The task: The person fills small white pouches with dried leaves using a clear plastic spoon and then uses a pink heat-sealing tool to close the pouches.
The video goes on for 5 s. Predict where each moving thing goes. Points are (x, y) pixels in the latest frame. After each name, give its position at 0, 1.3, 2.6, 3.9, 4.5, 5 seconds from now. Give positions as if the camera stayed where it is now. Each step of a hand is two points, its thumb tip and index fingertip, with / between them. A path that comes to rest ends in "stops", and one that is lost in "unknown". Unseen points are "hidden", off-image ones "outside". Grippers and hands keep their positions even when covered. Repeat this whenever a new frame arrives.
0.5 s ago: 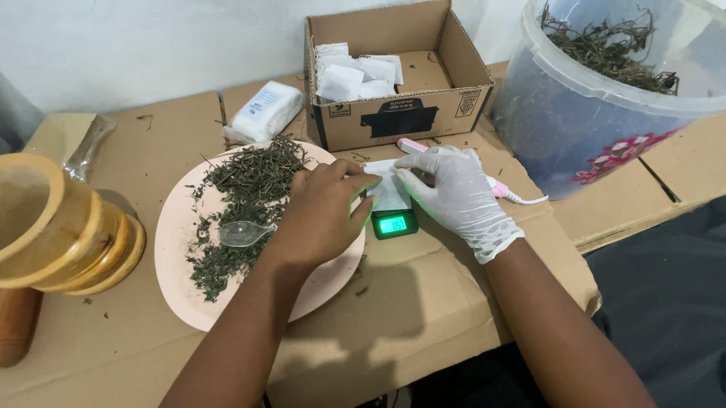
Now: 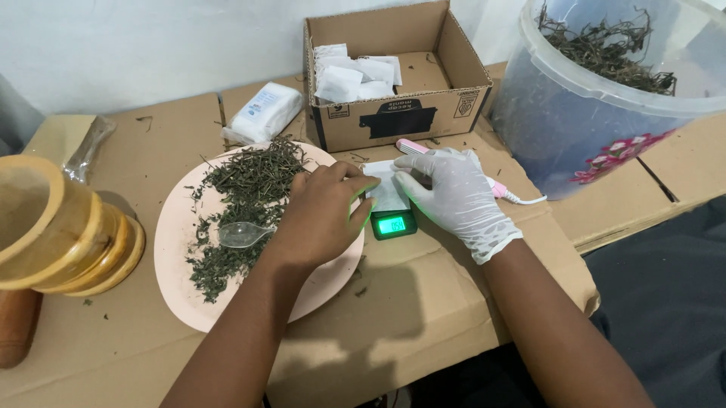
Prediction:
small white filled pouch: (387, 185) (385, 153) (375, 162) (359, 143) (355, 132) (338, 73)
pink heat-sealing tool: (416, 148) (416, 148) (406, 145) (435, 166) (449, 172) (449, 172)
left hand: (367, 205)/(377, 189) (381, 162)/(373, 157) (356, 151)/(362, 141) (338, 144)/(339, 141) (345, 136)/(348, 131) (333, 82)/(337, 77)
right hand: (400, 175)/(395, 165) (391, 161)/(397, 124) (402, 164)/(406, 121) (422, 188)/(432, 149) (375, 146)/(366, 109) (350, 81)/(349, 69)

